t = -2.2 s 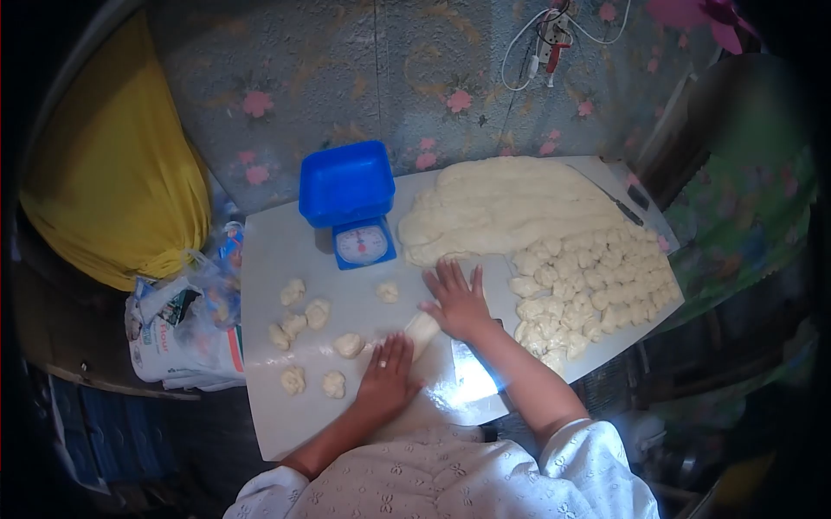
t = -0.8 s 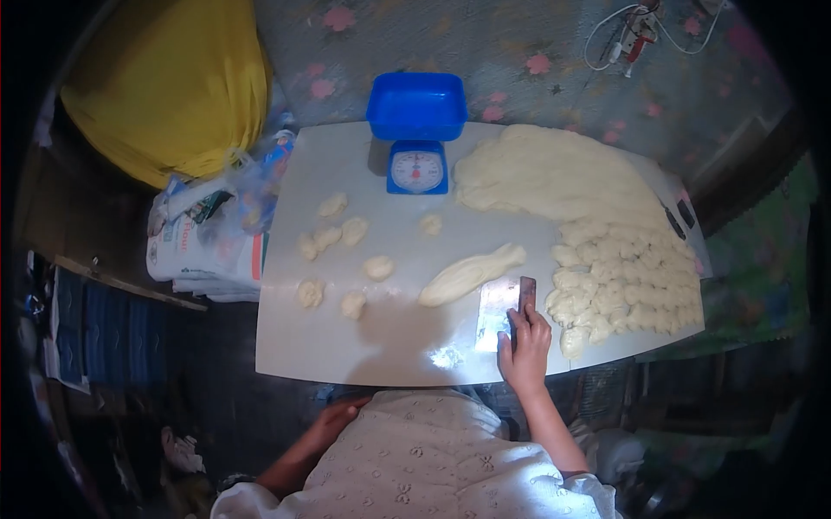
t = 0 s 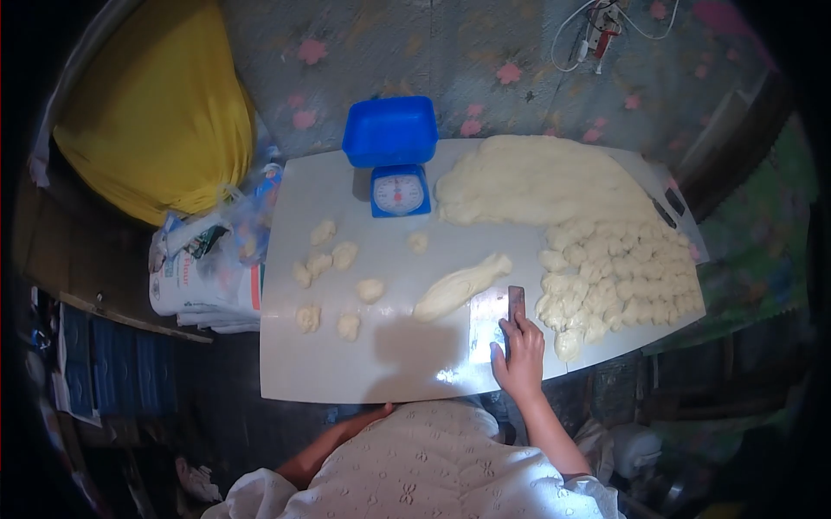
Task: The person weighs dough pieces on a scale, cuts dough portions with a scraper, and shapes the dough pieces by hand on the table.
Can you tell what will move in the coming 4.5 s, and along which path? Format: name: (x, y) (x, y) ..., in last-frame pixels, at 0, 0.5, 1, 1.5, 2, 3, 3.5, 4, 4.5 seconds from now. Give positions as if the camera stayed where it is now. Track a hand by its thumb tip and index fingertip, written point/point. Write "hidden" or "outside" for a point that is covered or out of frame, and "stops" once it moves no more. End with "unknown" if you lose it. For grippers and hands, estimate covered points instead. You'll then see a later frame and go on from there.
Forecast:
metal dough scraper with wooden handle: (495, 324) (495, 324) (495, 324) (496, 319) (497, 325) (453, 284) (428, 280) (405, 257) (439, 308)
long dough log: (462, 287) (462, 287) (462, 287) (462, 287) (462, 287) (476, 275) (468, 278) stops
left hand: (393, 403)/(404, 411) (379, 397)/(385, 394) (365, 401)/(371, 392) (356, 416)/(363, 400) (414, 372)/(416, 342) (436, 322)/(427, 293) (428, 328)/(426, 302) stops
right hand: (496, 347)/(506, 323) (498, 349)/(504, 323) (499, 352)/(504, 324) (502, 352)/(515, 318) (515, 351)/(519, 317) (466, 306)/(470, 261) (444, 312)/(436, 265) (418, 285)/(417, 248) (446, 333)/(453, 291)

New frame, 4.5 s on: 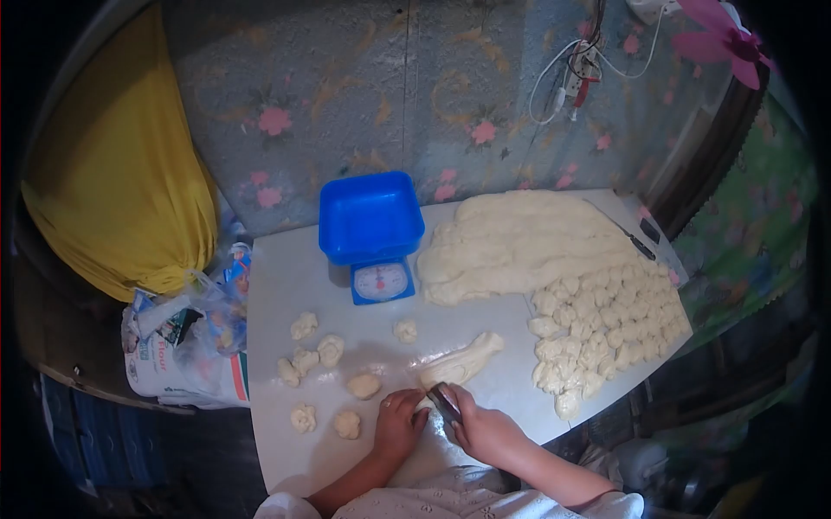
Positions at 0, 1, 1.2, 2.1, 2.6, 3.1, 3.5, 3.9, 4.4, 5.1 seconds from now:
metal dough scraper with wooden handle: (444, 405) (478, 413) (478, 413) (479, 411) (480, 412) (481, 409) (483, 409) (482, 407) (444, 417) (452, 416)
cut dough portion: (423, 404) (369, 293) (365, 199) (372, 228) stops
small dough lump: (405, 331) (405, 331) (405, 331) (405, 331) (405, 331) (412, 330) (415, 361) (419, 387) (406, 410) (431, 430)
left hand: (426, 412)/(421, 395) (368, 308)/(373, 285) (369, 211)/(363, 186) (361, 213)/(369, 194) (368, 215)/(368, 194) (404, 342)/(414, 328) (403, 331)/(406, 325) (411, 387)/(410, 373) (408, 418)/(404, 406) (392, 411)/(400, 383)
right hand: (453, 425)/(454, 382) (490, 419)/(496, 385) (489, 420)/(494, 387) (490, 421)/(494, 385) (490, 419)/(495, 383) (492, 416)/(495, 382) (494, 415)/(499, 381) (495, 413)/(498, 380) (455, 423)/(462, 384) (465, 415)/(466, 383)

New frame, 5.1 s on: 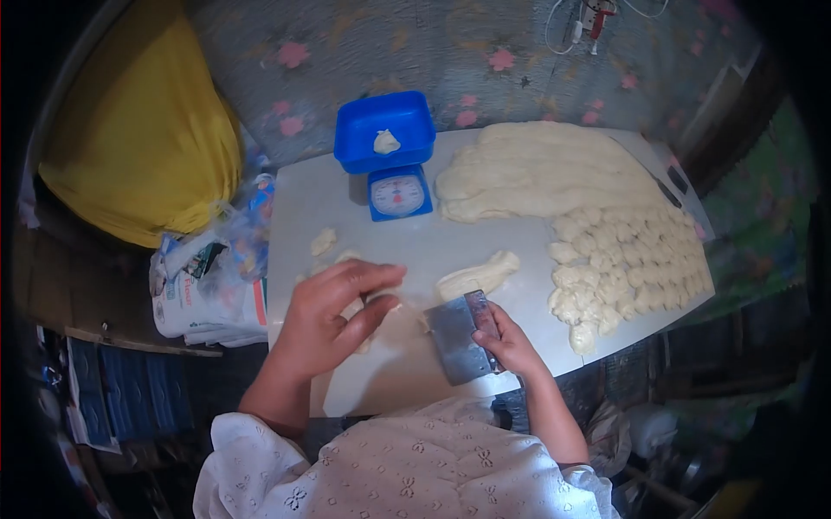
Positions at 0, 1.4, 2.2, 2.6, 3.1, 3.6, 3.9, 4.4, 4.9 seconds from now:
metal dough scraper with wooden handle: (464, 337) (446, 341) (403, 330) (479, 339) (502, 332) stops
small dough lump: (425, 323) (407, 342) (415, 342) stops
tiny dough scrap: hidden hidden hidden (354, 298) (374, 120) (385, 126) stops
left hand: (387, 301)/(395, 268) (413, 350)/(406, 336) (422, 388)/(426, 377) (361, 307)/(362, 295) (372, 121)/(375, 107) (380, 123)/(386, 117) (373, 131)/(386, 100) (371, 129)/(386, 102) (369, 125)/(383, 100)
right hand: (475, 335)/(480, 302) (455, 344)/(460, 301) (421, 355)/(419, 309) (490, 340)/(492, 300) (520, 325)/(509, 299) stops

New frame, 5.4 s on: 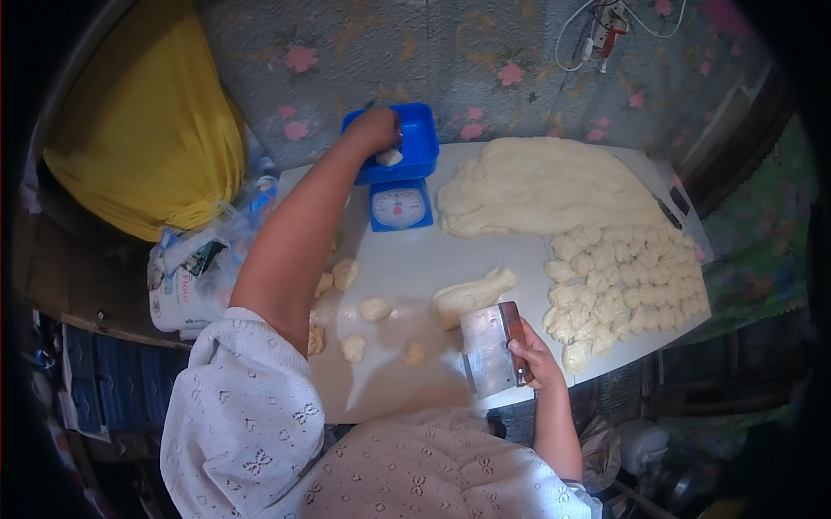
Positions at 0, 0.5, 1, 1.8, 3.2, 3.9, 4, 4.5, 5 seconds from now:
cut dough portion: (388, 157) (388, 157) (388, 157) (388, 157) (399, 154) (371, 119) (364, 140) (366, 372) (367, 389)
tiny dough scrap: (395, 128) (396, 119) (395, 121) (405, 148) hidden hidden hidden hidden hidden
left hand: (397, 140)/(395, 130) (399, 109)/(394, 116) (401, 124)/(393, 111) (379, 109)/(386, 94) (387, 162)/(414, 143) (380, 129)/(363, 133) (370, 154)/(355, 160) (367, 382)/(360, 367) (370, 400)/(367, 383)

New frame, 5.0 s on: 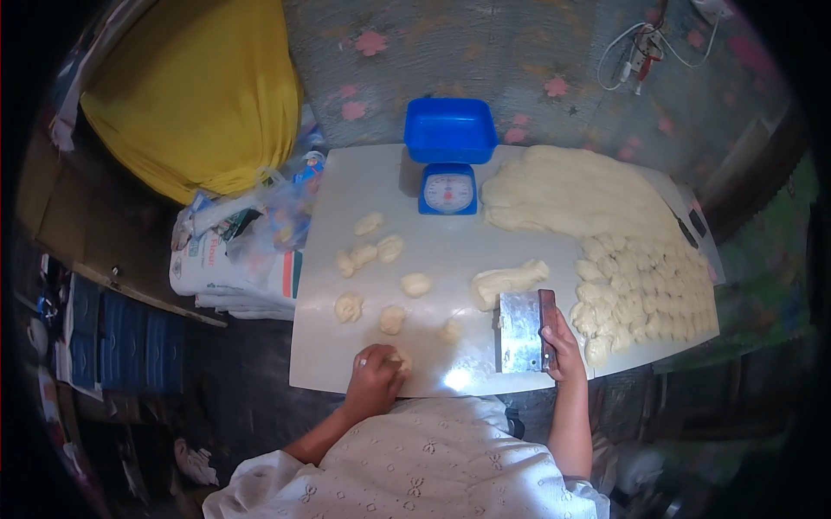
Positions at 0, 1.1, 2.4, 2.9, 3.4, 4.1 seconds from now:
metal dough scraper with wooden handle: (526, 331) (524, 331) (522, 331) (522, 331) (522, 325) (506, 283)
long dough log: (508, 282) (508, 282) (508, 282) (508, 282) (508, 282) (526, 272)
cut dough portion: (400, 362) (374, 373) (386, 350) (410, 185) stops
left hand: (401, 374)/(401, 356) (377, 388)/(382, 368) (394, 354)/(392, 342) (398, 184)/(398, 168) (488, 303)/(490, 268) (484, 308)/(480, 284)
right hand: (545, 330)/(543, 304) (543, 329)/(539, 303) (541, 328)/(535, 303) (542, 329)/(537, 302) (538, 323)/(538, 296) (514, 285)/(528, 242)

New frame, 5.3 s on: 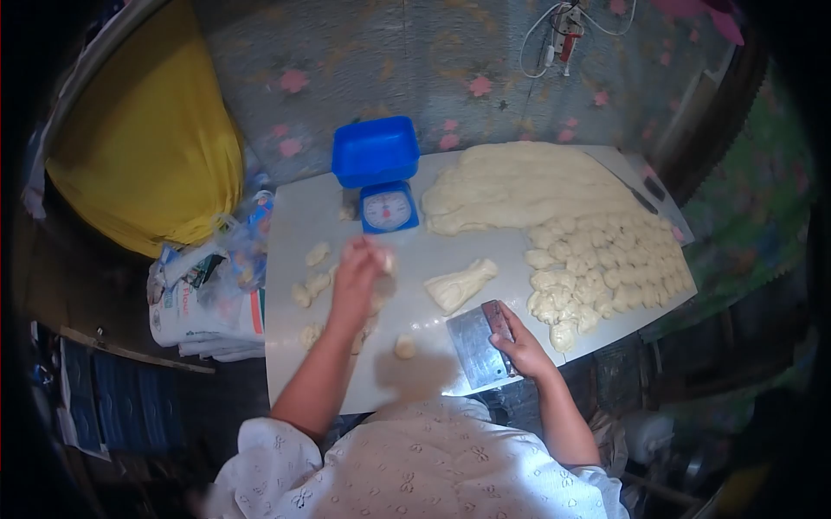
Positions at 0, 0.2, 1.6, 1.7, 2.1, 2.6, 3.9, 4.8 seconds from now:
metal dough scraper with wooden handle: (483, 345) (487, 339) (488, 339) (488, 339) (489, 339) (486, 339) (397, 306) (471, 342)
small dough lump: (405, 346) (405, 346) (405, 346) (405, 346) (405, 346) (409, 343) hidden (417, 331)
cut dough portion: (386, 262) (360, 151) (379, 154) stops
left hand: (377, 255)/(385, 249) (363, 151)/(357, 146) (364, 134)/(379, 105) (362, 131)/(379, 104) (371, 122)/(378, 104) (412, 346)/(407, 329) (411, 356)/(410, 349) (426, 353)/(405, 315)
right hand: (492, 339)/(498, 303) (497, 335)/(506, 301) (498, 336)/(506, 303) (498, 336)/(506, 303) (499, 336)/(505, 303) (496, 336)/(502, 302) (416, 333)/(407, 292) (483, 339)/(494, 304)

